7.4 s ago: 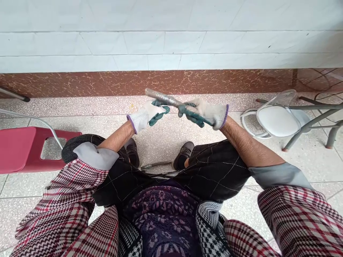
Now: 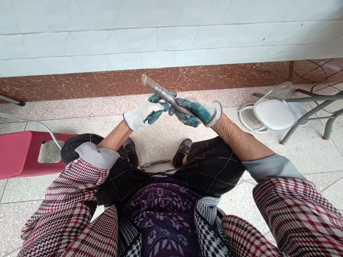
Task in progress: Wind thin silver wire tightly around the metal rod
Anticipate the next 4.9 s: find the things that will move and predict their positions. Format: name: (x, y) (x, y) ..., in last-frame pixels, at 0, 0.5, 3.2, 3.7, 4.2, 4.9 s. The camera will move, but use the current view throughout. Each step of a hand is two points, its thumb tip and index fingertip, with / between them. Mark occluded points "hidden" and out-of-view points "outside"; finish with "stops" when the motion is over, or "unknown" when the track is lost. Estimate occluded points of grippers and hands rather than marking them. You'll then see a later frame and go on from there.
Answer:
metal rod with silver wire coil: (167, 96) (163, 91) hidden (175, 105) (184, 75) (212, 52)
left hand: (173, 108)/(175, 101) (172, 101)/(166, 100) (167, 121)/(167, 117) unknown
right hand: (170, 102)/(170, 114) (166, 104)/(171, 105) unknown

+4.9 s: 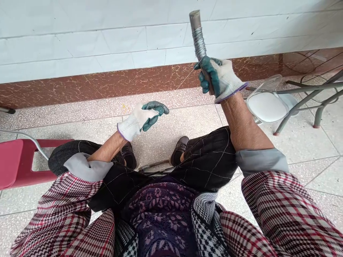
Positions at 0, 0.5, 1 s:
metal rod with silver wire coil: (200, 50) (171, 112) (171, 102)
left hand: (163, 114)/(166, 114) (148, 109)/(150, 109) (161, 113)/(162, 113)
right hand: (195, 59)/(192, 63) (185, 117)/(178, 123) (173, 108)/(176, 110)

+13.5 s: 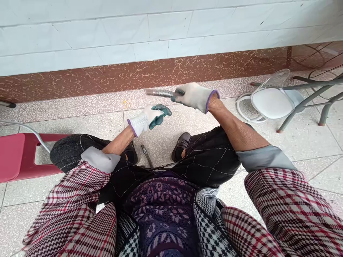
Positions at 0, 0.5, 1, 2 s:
metal rod with silver wire coil: (167, 94) (161, 118) (165, 96) (170, 102)
right hand: (172, 102)/(178, 103) (168, 122)/(172, 122) (171, 104)/(177, 105) (171, 108)/(176, 108)

